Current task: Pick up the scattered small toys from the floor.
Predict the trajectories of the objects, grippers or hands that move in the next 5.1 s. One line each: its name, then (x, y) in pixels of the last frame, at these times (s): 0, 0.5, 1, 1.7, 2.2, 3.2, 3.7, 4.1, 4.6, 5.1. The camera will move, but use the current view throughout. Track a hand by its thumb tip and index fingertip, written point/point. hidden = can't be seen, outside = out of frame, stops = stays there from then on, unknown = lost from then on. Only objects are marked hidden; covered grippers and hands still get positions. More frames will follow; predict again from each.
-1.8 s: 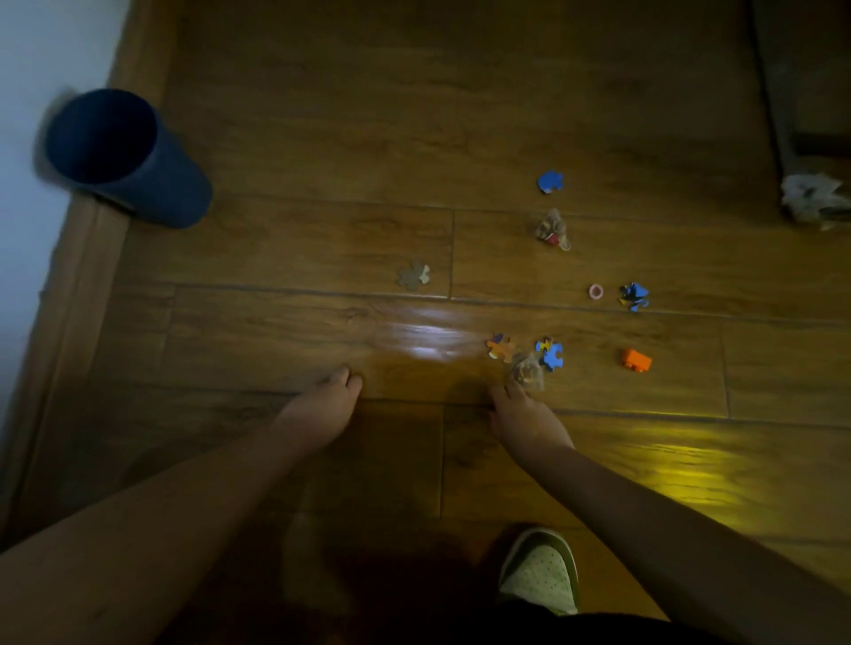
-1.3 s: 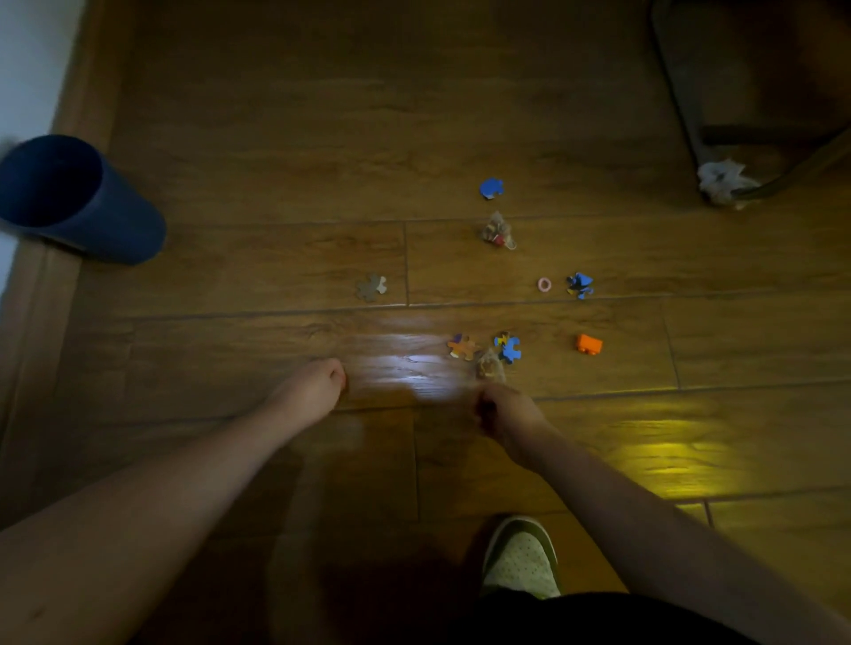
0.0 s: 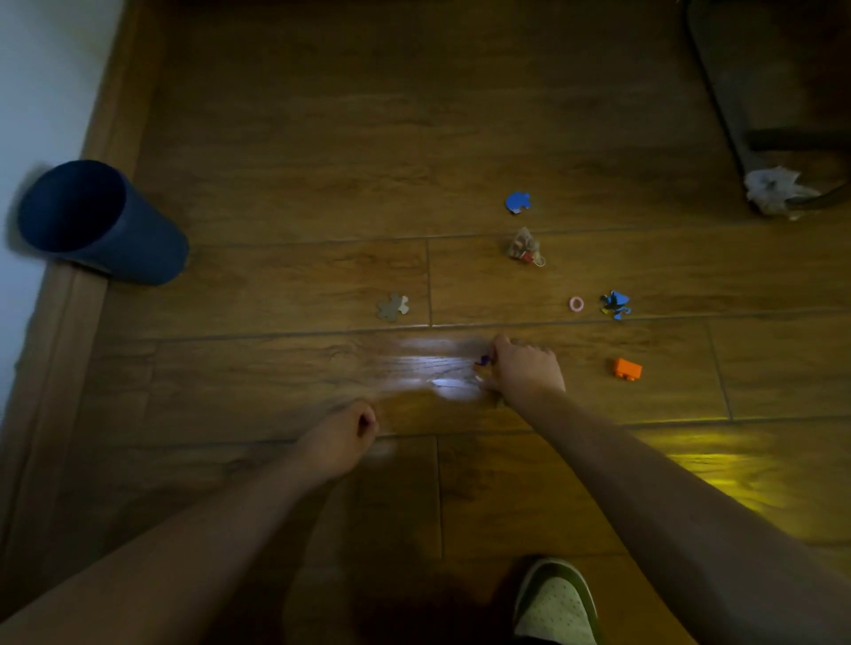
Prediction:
orange toy block: (628, 370) (628, 370) (625, 372) (600, 377) (584, 416) (611, 448) (579, 405) (561, 399) (563, 380) (569, 374)
grey puzzle piece with white patch: (392, 307) (392, 307) (392, 307) (392, 307) (392, 307) (392, 307) (392, 307) (394, 309) (397, 310) (431, 336)
left hand: (376, 423)/(374, 426) (409, 334)/(404, 306) (460, 338)/(473, 332) (488, 377)/(480, 364) (498, 379)/(498, 365) (513, 415)/(540, 392) (460, 334)/(458, 355) (412, 321)/(413, 287) (402, 323)/(398, 300) (446, 350)/(441, 335)
right hand: (482, 378)/(497, 348) (557, 350)/(552, 358) (602, 360)/(597, 362) (606, 368)/(596, 383) (583, 378)/(583, 403) (618, 398)/(610, 427) (578, 357)/(569, 365) (557, 351)/(538, 362) (541, 377)/(546, 359) (533, 379)/(552, 366)

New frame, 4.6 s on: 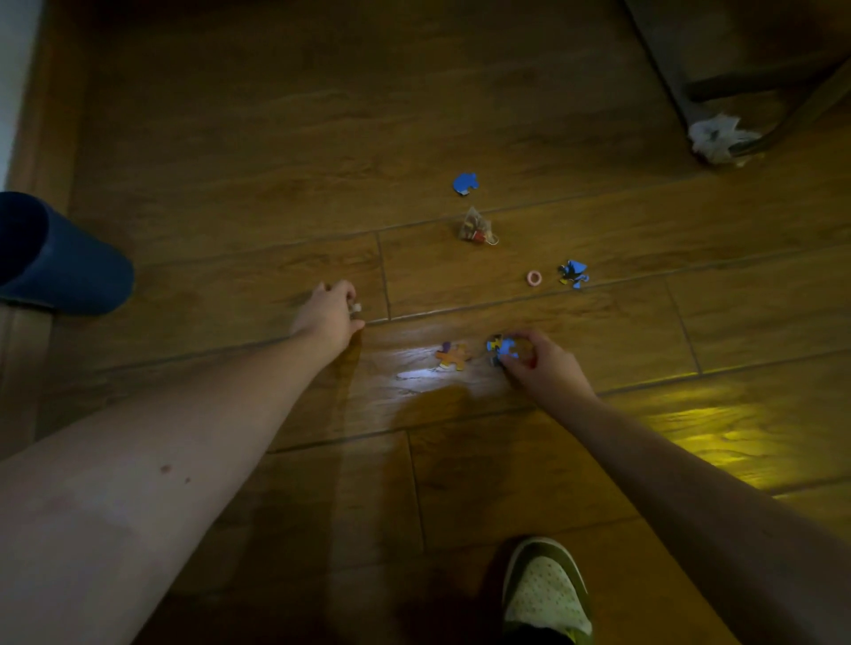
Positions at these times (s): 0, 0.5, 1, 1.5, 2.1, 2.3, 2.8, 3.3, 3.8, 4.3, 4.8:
orange toy block: (529, 356) (534, 348) (539, 340) hidden hidden hidden hidden (570, 273) (516, 239) (478, 181) hidden
grey puzzle piece with white patch: (352, 307) (387, 328) (418, 336) (448, 343) (437, 287) (437, 276) (449, 249) (420, 264) (372, 297) (387, 297) (392, 295)
orange puzzle piece: (452, 356) (452, 356) (453, 350) (456, 348) (448, 302) (449, 290) (459, 257) (431, 268) (388, 300) (398, 298) (403, 299)
blue and yellow puzzle piece: (503, 350) (503, 351) (508, 352) (528, 292) (556, 275) (570, 270) (569, 277) (551, 271) (500, 237) (462, 184) (458, 193)
blue and black puzzle piece: (573, 274) (573, 274) (573, 274) (573, 274) (577, 277) (578, 278) (567, 291) (550, 287) (493, 250) (457, 196) (458, 204)
left hand: (359, 319)/(353, 297) (405, 341)/(399, 326) (456, 347)/(455, 334) (458, 349)/(453, 333) (451, 288)/(446, 287) (449, 282)/(446, 269) (459, 257)/(456, 226) (437, 269)/(428, 269) (391, 302)/(384, 309) (398, 299)/(381, 290) (400, 296)/(386, 288)
right hand: (503, 355)/(508, 336) (497, 359)/(515, 343) (508, 343)/(523, 342) (532, 272)/(544, 274) (538, 275)/(558, 275) (557, 277)/(577, 275) (554, 289)/(582, 274) (539, 277)/(555, 266) (485, 240)/(500, 230) (454, 182)/(470, 170) (447, 194)/(472, 173)

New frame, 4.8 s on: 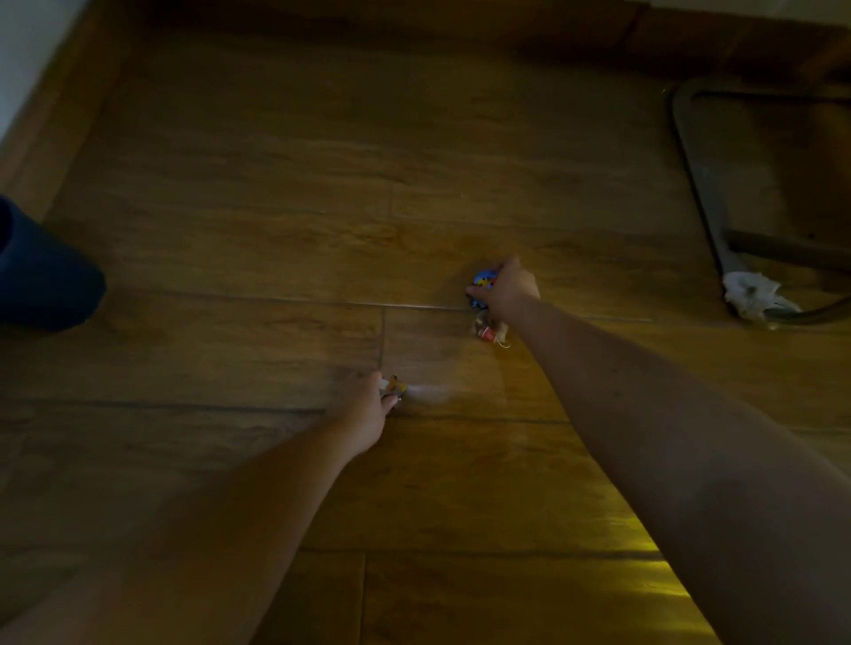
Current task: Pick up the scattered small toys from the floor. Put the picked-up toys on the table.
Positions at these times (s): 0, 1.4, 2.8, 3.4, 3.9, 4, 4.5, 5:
pyramid sachet with red tag: (488, 328) (488, 328) hidden (482, 419) hidden hidden hidden hidden
grey puzzle piece with white patch: (386, 386) (383, 384) (389, 380) (344, 413) hidden hidden hidden hidden
orange puzzle piece: (396, 387) (395, 387) (398, 382) (372, 411) hidden hidden hidden hidden
blue and yellow puzzle piece: (480, 286) hidden hidden (503, 427) hidden hidden hidden hidden
blue and black puzzle piece: (477, 299) hidden hidden (475, 457) hidden hidden hidden hidden
plain blue puzzle piece: (485, 277) (483, 311) (512, 353) (490, 408) hidden hidden hidden hidden
left hand: (394, 388)/(381, 371) (392, 391)/(378, 378) (396, 391)/(379, 380) (387, 428)/(373, 433) unknown
right hand: (469, 286)/(498, 269) (485, 330)/(493, 301) (505, 362)/(520, 351) (476, 425)/(496, 401) unknown

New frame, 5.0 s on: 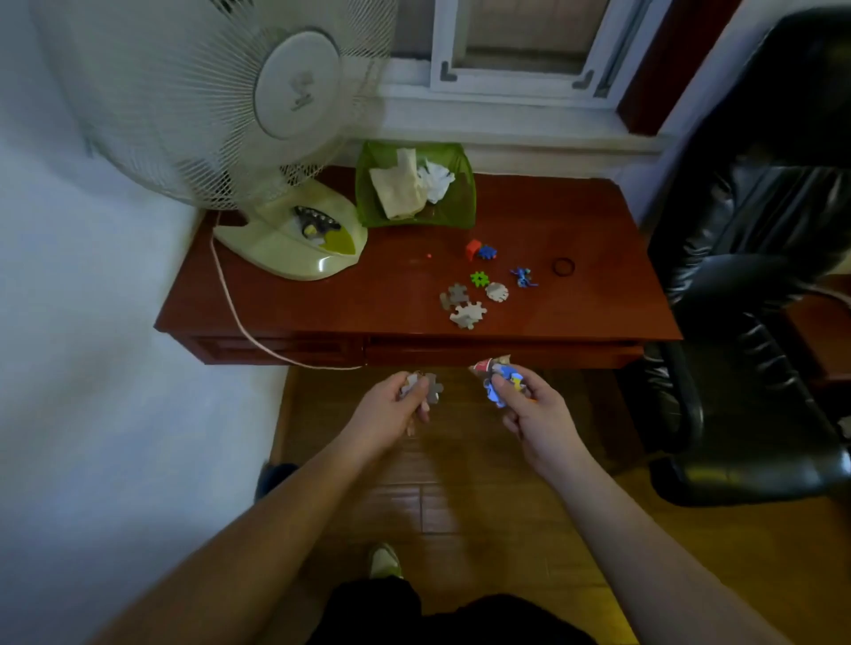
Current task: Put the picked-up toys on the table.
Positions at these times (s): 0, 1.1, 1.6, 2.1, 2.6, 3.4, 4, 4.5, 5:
pyramid sachet with red tag: (488, 366) (474, 284) (454, 276) (449, 282) hidden hidden hidden (455, 280) (455, 280)
grey puzzle piece with white patch: (411, 384) (427, 273) hidden hidden hidden hidden hidden hidden hidden
orange puzzle piece: (429, 388) (436, 275) (430, 259) (415, 251) hidden hidden hidden hidden hidden
blue and yellow puzzle piece: (509, 380) (494, 275) (469, 268) (467, 258) hidden hidden hidden hidden hidden
blue and black puzzle piece: (495, 395) (490, 286) (473, 277) (456, 268) hidden hidden hidden hidden hidden
plain blue puzzle piece: (503, 374) (490, 274) (463, 267) (461, 255) (443, 262) (453, 263) (452, 265) (438, 269) hidden
left hand: (425, 379)/(431, 394) (437, 273)/(431, 277) (432, 257)/(427, 259) (416, 249)/(420, 245) (427, 243)/(448, 262) (449, 253)/(453, 259) (457, 260)/(457, 263) (444, 264)/(445, 259) (457, 302)/(460, 304)
right hand: (495, 377)/(495, 367) (484, 272)/(484, 271) (459, 267)/(462, 266) (454, 255)/(459, 256) (450, 243)/(444, 256) (482, 256)/(481, 247) (521, 301)/(517, 292) (522, 291)/(508, 293) (499, 291)/(490, 294)

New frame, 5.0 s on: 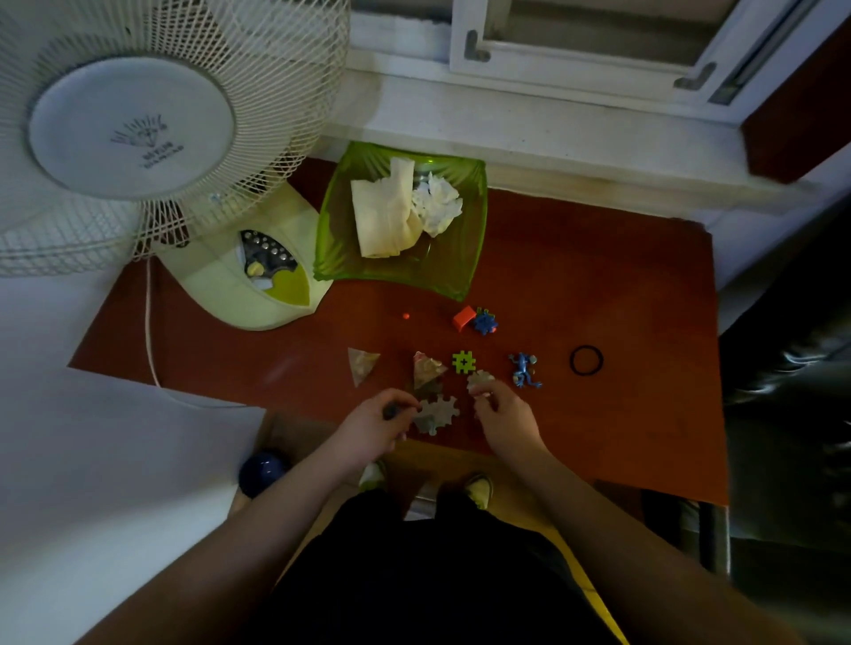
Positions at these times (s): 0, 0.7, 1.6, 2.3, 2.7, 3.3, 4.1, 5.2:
pale grey puzzle piece: (444, 411) (444, 411) (444, 411) (444, 411) (420, 420) (395, 399) hidden hidden
light grey puzzle piece: (480, 383) (482, 386) (430, 407) (378, 404) (372, 405) hidden hidden hidden
left hand: (414, 410)/(418, 410) (441, 426)/(433, 394) (420, 366)/(451, 391) (387, 381)/(400, 384) (384, 381)/(396, 388) (371, 353)/(395, 386) (385, 383)/(391, 376) (391, 373)/(384, 369)
right hand: (480, 394)/(469, 393) (471, 390)/(494, 381) (436, 404)/(441, 398) (420, 446)/(448, 387) (418, 438)/(432, 395) (401, 404)/(392, 419) (409, 401)/(429, 371) (409, 388)/(439, 373)

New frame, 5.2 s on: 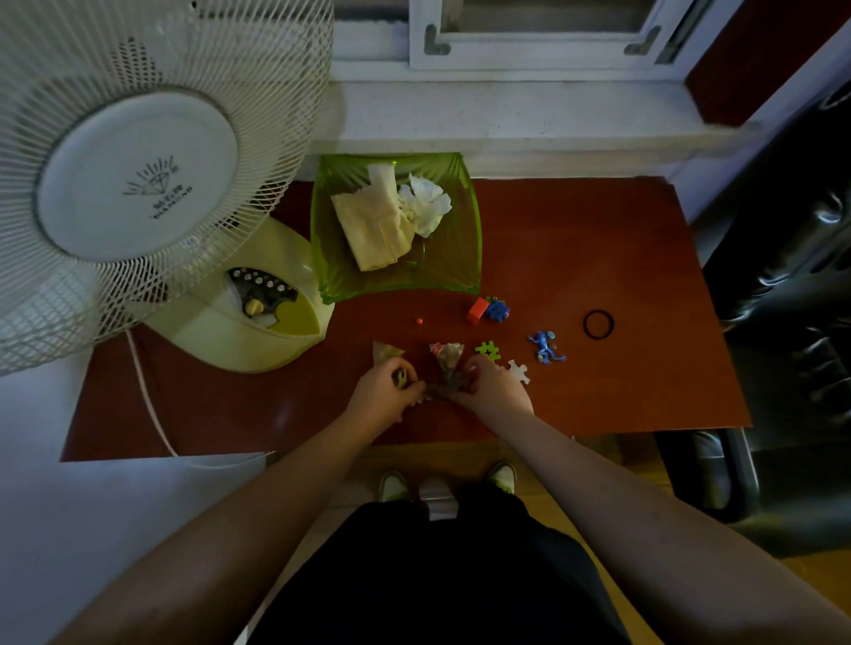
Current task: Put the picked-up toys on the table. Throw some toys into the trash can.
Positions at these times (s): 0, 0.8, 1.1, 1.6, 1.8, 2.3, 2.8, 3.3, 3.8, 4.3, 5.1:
orange toy block: hidden hidden hidden hidden hidden hidden hidden hidden hidden (491, 384) (477, 370)
dark grey puzzle piece: (449, 387) (450, 400) (451, 404) (450, 393) (446, 382) (428, 375) hidden hidden hidden hidden hidden
white puzzle piece: (517, 372) (517, 372) (517, 372) (517, 372) (518, 372) (508, 387) (500, 398) (477, 384) (433, 397) (408, 393) (379, 398)
left hand: (424, 381)/(415, 378) (393, 365)/(424, 360) (409, 358)/(418, 365) (470, 411)/(467, 393) (460, 391)/(452, 390) (432, 380)/(440, 380) (428, 391)/(443, 378) (435, 358)/(444, 380) (437, 362)/(456, 379) (414, 373)/(421, 370) (364, 385)/(384, 374)
right hand: (443, 391)/(466, 370) (451, 390)/(465, 390) (450, 393)/(460, 397) (462, 392)/(471, 395) (498, 364)/(507, 361) (494, 388)/(516, 383) (488, 404)/(508, 388) (477, 372)/(489, 388) (437, 382)/(446, 384) (483, 345)/(471, 356) (446, 334)/(445, 349)

